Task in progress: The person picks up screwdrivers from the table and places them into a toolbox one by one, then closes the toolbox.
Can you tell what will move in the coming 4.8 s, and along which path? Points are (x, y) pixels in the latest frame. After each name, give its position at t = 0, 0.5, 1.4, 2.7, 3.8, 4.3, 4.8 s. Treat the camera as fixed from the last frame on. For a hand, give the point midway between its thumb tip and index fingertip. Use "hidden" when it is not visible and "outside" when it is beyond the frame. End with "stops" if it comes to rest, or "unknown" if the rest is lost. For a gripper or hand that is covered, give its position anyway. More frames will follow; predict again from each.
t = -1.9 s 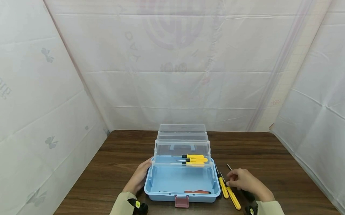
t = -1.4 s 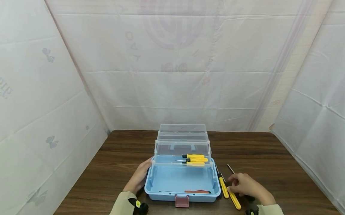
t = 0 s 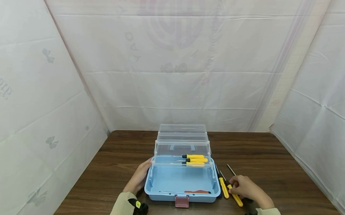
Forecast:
yellow-handled screwdriver: (232, 189) (232, 190) (232, 185) (228, 170) (223, 161) (219, 158) (212, 154)
right hand: (226, 190) (227, 190) (227, 185) (224, 171) (218, 161) (214, 157) (208, 154)

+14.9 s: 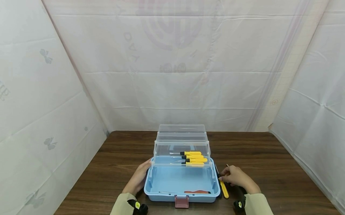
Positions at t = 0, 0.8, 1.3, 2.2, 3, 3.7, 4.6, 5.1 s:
yellow-handled screwdriver: (222, 182) (222, 182) (223, 181) (224, 180) (224, 180) (225, 178) (225, 172) (225, 168)
right hand: (217, 179) (218, 180) (218, 180) (219, 181) (219, 181) (219, 178) (220, 172) (220, 168)

